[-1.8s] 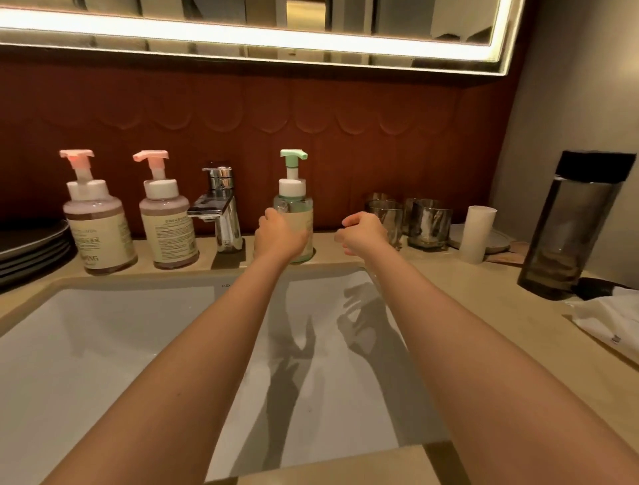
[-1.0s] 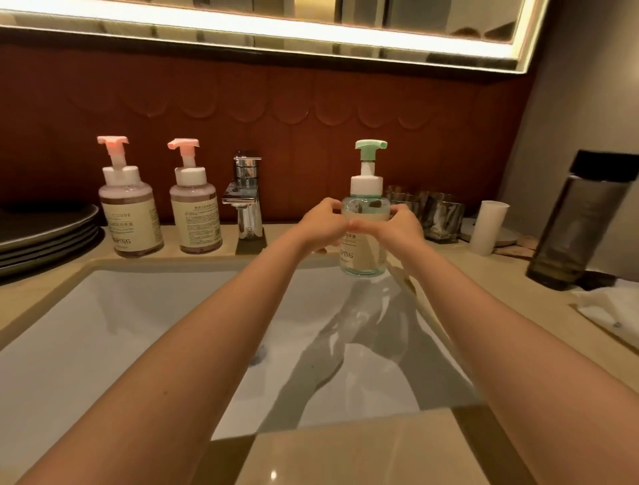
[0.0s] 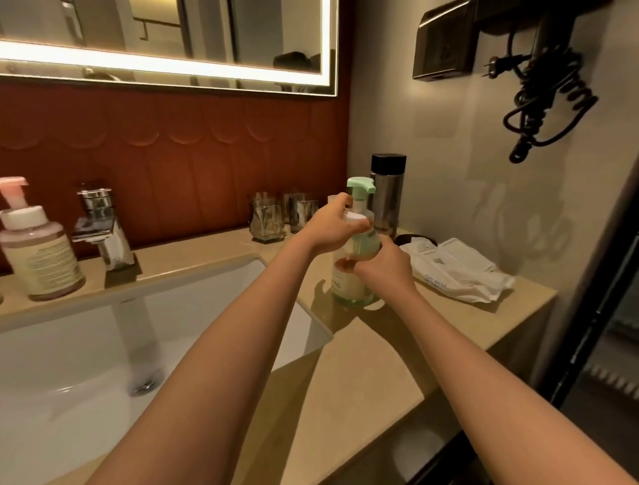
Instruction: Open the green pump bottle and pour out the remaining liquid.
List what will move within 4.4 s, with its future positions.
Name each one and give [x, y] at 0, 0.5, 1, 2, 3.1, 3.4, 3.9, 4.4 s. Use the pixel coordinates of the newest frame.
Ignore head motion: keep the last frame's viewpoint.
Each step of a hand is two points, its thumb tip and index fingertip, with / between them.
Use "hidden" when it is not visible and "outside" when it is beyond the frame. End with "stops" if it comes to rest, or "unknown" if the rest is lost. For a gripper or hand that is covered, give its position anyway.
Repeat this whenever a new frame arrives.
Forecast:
green pump bottle: [353, 268] [355, 267] [355, 266] [366, 262] [372, 262] stops
green and white pump head: [359, 201] [362, 201] [364, 202] [276, 223] [342, 249] stops
clear gray thermos: [386, 203] [386, 203] [386, 203] [386, 203] [386, 203] [386, 203] [382, 205] [383, 186]
black thermos cap: [388, 164] [388, 164] [388, 164] [388, 164] [388, 164] [388, 164] [388, 162] [393, 129]
left hand: [372, 222]/[359, 208] [382, 200]/[367, 208] [376, 202]/[351, 193] [297, 209]/[260, 231] [339, 228]/[334, 210] [353, 210]/[353, 199] [370, 193]/[365, 179] [374, 172]/[360, 144]
right hand: [336, 259]/[364, 236] [337, 257]/[366, 236] [336, 257]/[366, 238] [347, 256]/[378, 235] [358, 254]/[390, 228] [400, 227]/[401, 209] [369, 182]/[404, 171] [371, 155]/[400, 147]

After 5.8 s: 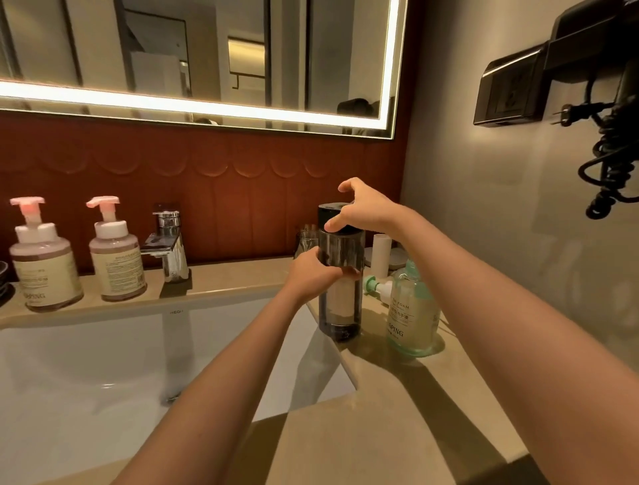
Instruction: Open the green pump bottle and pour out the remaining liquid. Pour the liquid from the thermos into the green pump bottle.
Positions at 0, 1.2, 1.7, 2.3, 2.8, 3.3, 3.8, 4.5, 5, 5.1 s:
green pump bottle: [413, 313] [413, 313] [413, 313] [413, 313] [413, 313] [414, 312] [409, 313] [402, 320] [382, 317] [382, 317]
clear gray thermos: [340, 283] [345, 284] [345, 285] [347, 284] [366, 302] [368, 302] [367, 300] [341, 297] [315, 284] [314, 285]
black thermos cap: [337, 217] [349, 222] [352, 223] [415, 202] [475, 360] [480, 351] stops
left hand: [358, 272]/[345, 259] [359, 271]/[345, 266] [357, 270]/[345, 266] [372, 277]/[344, 263] [394, 302]/[348, 269] [408, 299]/[350, 264] [408, 302]/[351, 267] [370, 308]/[347, 268] [336, 303]/[329, 259] [335, 305]/[328, 261]
right hand: [323, 224]/[338, 188] [324, 220]/[333, 195] [323, 227]/[333, 204] [393, 179]/[419, 174] [452, 338]/[486, 315] [400, 299]/[438, 271] [393, 296]/[424, 276] [391, 307]/[415, 282] [368, 308]/[398, 283] [367, 307]/[396, 284]

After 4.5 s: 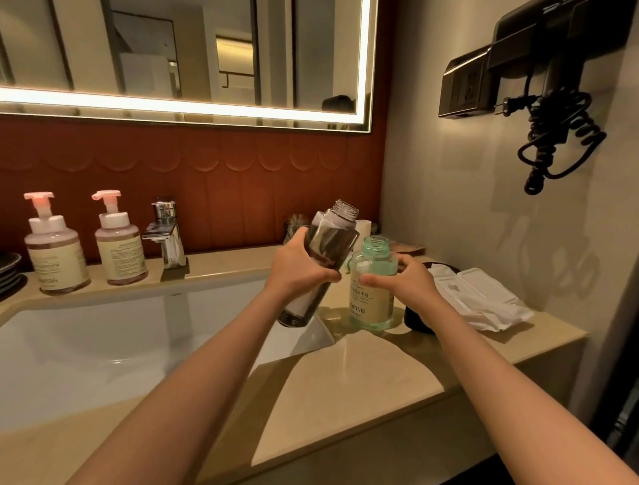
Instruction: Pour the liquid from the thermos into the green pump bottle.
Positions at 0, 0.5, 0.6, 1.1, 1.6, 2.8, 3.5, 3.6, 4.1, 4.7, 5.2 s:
green pump bottle: [372, 287] [355, 285] stops
clear gray thermos: [318, 266] [295, 257] [294, 258] [293, 252] [289, 252] [288, 250] stops
left hand: [342, 275]/[323, 243] [314, 272]/[307, 236] [313, 274]/[307, 238] [309, 271]/[307, 236] [303, 273]/[305, 234] [300, 271]/[306, 234] [300, 272]/[306, 228] [299, 271]/[305, 223] [298, 271]/[305, 224] [296, 269]/[303, 222] [296, 269]/[303, 230]
right hand: [360, 274]/[383, 255] [341, 275]/[369, 256] [341, 275]/[367, 257] stops

